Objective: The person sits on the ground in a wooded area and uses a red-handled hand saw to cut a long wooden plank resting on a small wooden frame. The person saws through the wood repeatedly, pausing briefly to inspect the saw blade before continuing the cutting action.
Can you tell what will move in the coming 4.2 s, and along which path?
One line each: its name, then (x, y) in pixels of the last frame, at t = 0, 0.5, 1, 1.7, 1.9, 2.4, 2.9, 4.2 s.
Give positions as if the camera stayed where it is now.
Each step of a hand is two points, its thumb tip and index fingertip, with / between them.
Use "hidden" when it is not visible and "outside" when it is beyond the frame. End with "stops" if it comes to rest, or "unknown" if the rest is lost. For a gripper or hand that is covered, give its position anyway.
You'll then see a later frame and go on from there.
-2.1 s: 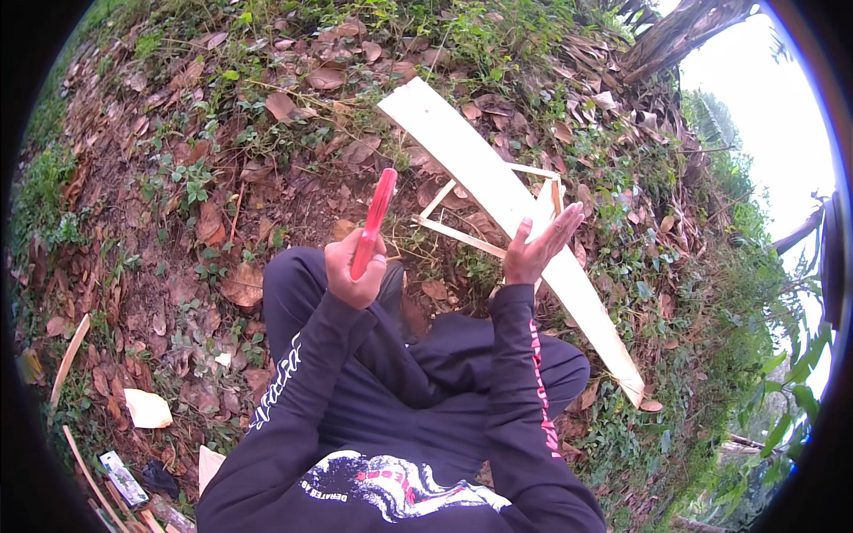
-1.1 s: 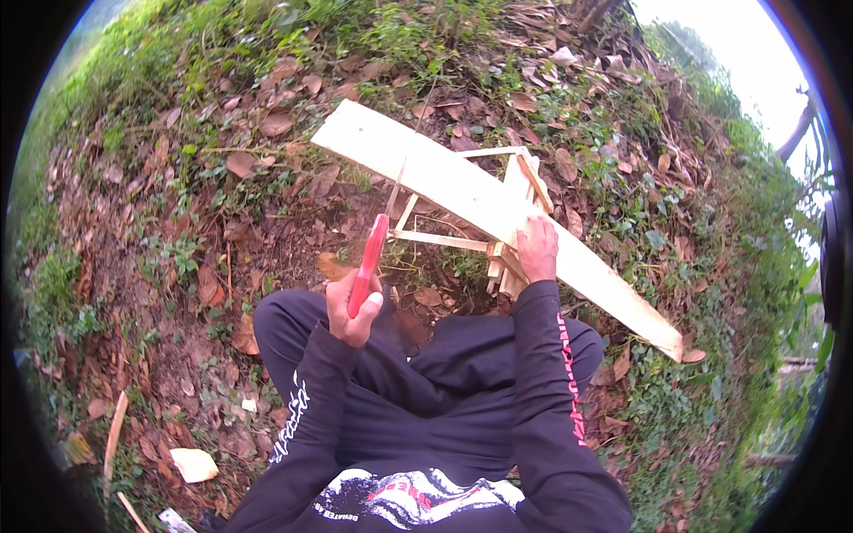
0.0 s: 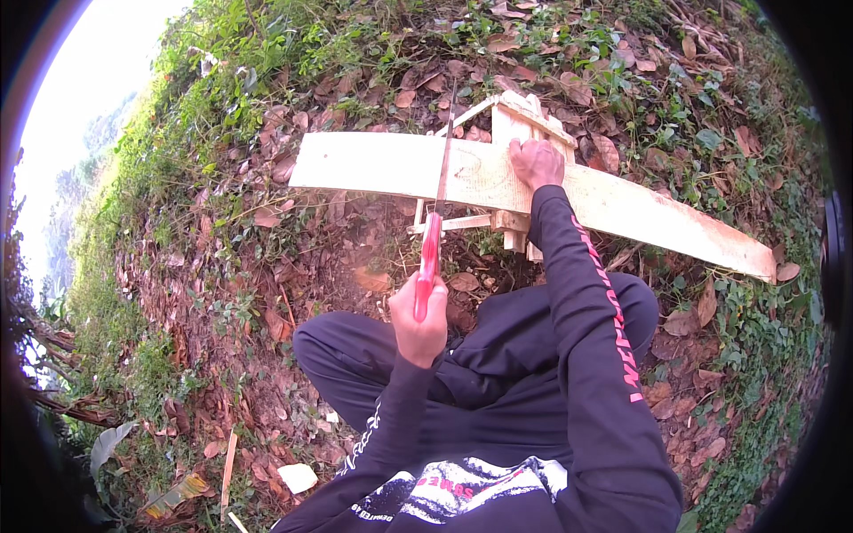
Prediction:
red-handled hand saw: (435, 216) (441, 200) (449, 198) (449, 161) (438, 218) (446, 216) (431, 223) (445, 201)
left hand: (438, 287)/(444, 289) (443, 264)/(448, 268) (445, 265)/(449, 271) (436, 222)/(444, 228) (431, 280)/(444, 280) (428, 269)/(434, 278) (417, 284)/(426, 286) (431, 266)/(438, 266)
right hand: (516, 139)/(528, 155) (517, 141)/(525, 155) (515, 142)/(520, 154) (513, 139)/(517, 154) stops

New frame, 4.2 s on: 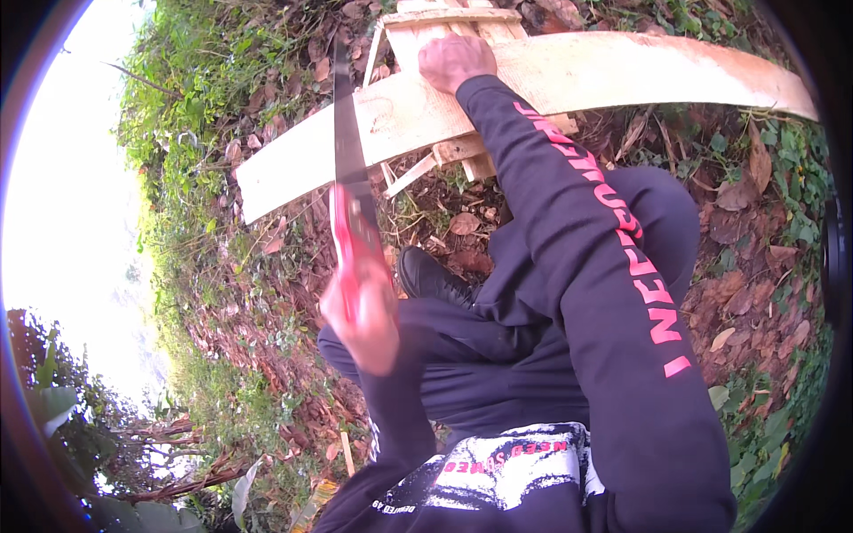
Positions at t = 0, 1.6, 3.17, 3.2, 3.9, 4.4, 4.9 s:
red-handled hand saw: (350, 189) (337, 176) (335, 166) (334, 167) (338, 194) (340, 174) (350, 212)
long pale wooden plank: (493, 80) (467, 85) (494, 90) stops
left hand: (369, 266)/(378, 262) (397, 229)/(399, 235) (352, 244)/(350, 234) (353, 245)/(350, 235) (338, 269)/(360, 285) (348, 241)/(359, 251) (359, 289)/(349, 251)
right hand: (427, 48)/(443, 71) (442, 44)/(468, 51) (419, 53)/(441, 68) (420, 53)/(441, 66) (474, 41)/(494, 58) stops

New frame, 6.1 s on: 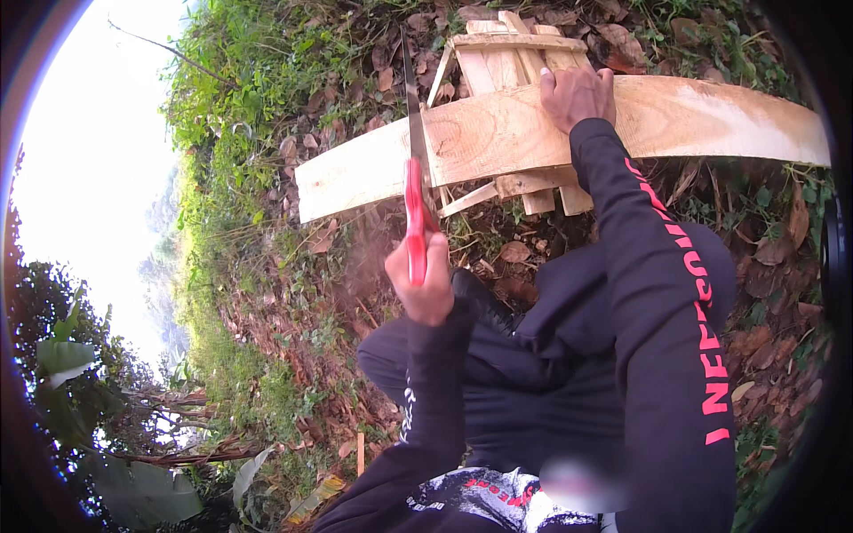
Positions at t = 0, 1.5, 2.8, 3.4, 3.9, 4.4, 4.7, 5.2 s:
red-handled hand saw: (418, 167) (411, 163) (417, 190) (425, 227) (400, 95) (400, 98) (413, 190) (407, 181)
left hand: (435, 245)/(438, 263) (402, 226)/(420, 258) (390, 275)/(410, 307) (428, 314)/(445, 340) (405, 153)/(421, 154) (403, 140)/(416, 169) (400, 237)/(413, 271) (391, 242)/(406, 269)
right hand: (549, 73)/(564, 92) (518, 70)/(533, 86) (510, 68)/(527, 88) (516, 65)/(529, 79) (509, 70)/(525, 88) (506, 70)/(526, 89) stops

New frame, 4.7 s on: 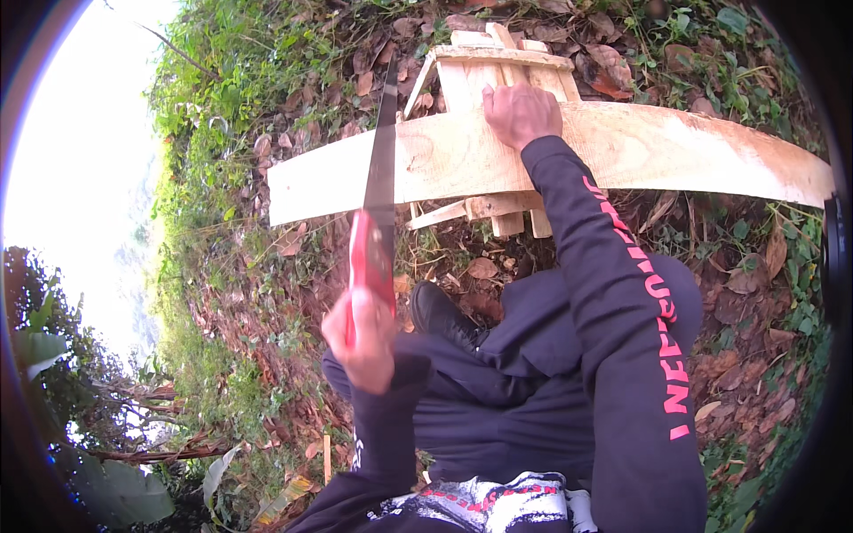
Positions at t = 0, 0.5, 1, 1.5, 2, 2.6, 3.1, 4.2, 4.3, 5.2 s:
red-handled hand saw: (375, 216) (369, 206) (383, 227) (370, 228) (382, 239) (361, 168) (351, 173) (363, 140) (365, 189) (224, 321)
long pale wooden plank: (533, 147) (536, 147) (538, 146) (526, 134) (529, 123) (516, 122) (515, 115) (525, 135) (526, 133) (505, 122)
left hand: (360, 264)/(373, 298) (351, 269)/(366, 296) (384, 286)/(405, 284) (388, 284)/(403, 286) (420, 297)/(424, 303) (413, 203)/(419, 207) (400, 222)/(401, 220) (399, 197)/(409, 212) (395, 250)/(407, 263) (263, 385)/(278, 366)
right hand: (487, 87)/(505, 108) (486, 87)/(507, 109) (495, 88)/(518, 109) (497, 85)/(528, 104) (515, 79)/(540, 88) (503, 77)/(535, 87) (504, 77)/(532, 86) (502, 81)/(526, 92) (504, 81)/(527, 92) (523, 123)/(507, 88)

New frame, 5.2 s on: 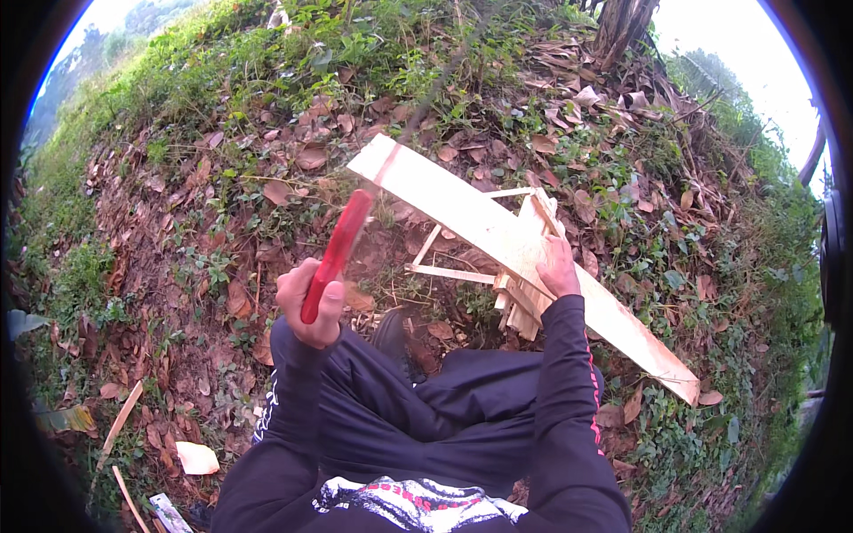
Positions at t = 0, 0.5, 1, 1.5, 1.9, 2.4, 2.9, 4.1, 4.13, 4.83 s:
red-handled hand saw: (361, 197) (337, 219) (334, 221) (350, 228) (372, 231) (379, 236) (438, 266) (365, 246) stops
long pale wooden plank: (532, 255) (531, 243) (537, 244) (532, 246) (532, 260) (530, 256) (539, 260) (544, 247) (544, 247) (552, 246)
left hand: (344, 281)/(343, 278) (341, 285)/(336, 286) (340, 292)/(335, 291) (354, 292)/(350, 292) (368, 295)/(360, 301) (363, 297)/(362, 304) (409, 320)/(412, 329) (360, 311)/(367, 313) stops
right hand: (541, 262)/(548, 240) (554, 283)/(552, 261) (581, 260)/(578, 248) (551, 245)/(558, 237) (568, 235)/(573, 245) (560, 240)/(565, 236) (548, 258)/(563, 244) (563, 277)/(555, 253) (563, 276)/(556, 253) (567, 270)/(560, 251)

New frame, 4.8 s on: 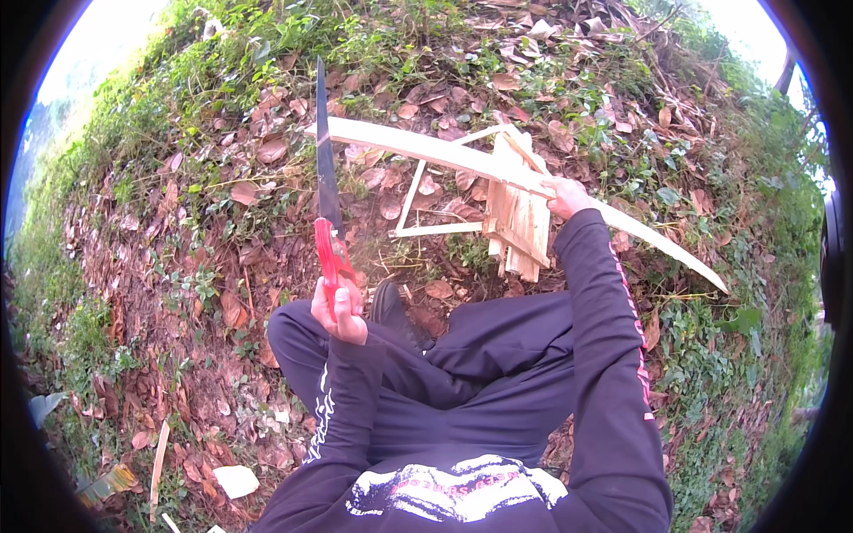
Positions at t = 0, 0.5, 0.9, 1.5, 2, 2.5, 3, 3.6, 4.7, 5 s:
red-handled hand saw: (328, 221) (383, 225) (445, 225) (451, 224) (460, 223) (458, 225) (457, 217) (454, 228) (447, 225) (360, 233)
left hand: (336, 288)/(345, 290) (385, 294)/(392, 299) (439, 287)/(440, 294) (442, 284)/(445, 292) (454, 278)/(454, 291) (454, 282)/(452, 294) (453, 274)/(454, 279) (447, 283)/(449, 293) (428, 304)/(430, 303) (368, 340)/(371, 334)
right hand: (552, 202)/(541, 183) (539, 215)/(528, 192) (540, 216)/(527, 189) (539, 216)/(527, 189) (537, 217)/(526, 190) (538, 216)/(526, 189) (540, 216)/(527, 189) (540, 217)/(527, 190) (537, 203)/(531, 186) (547, 170)/(542, 163)

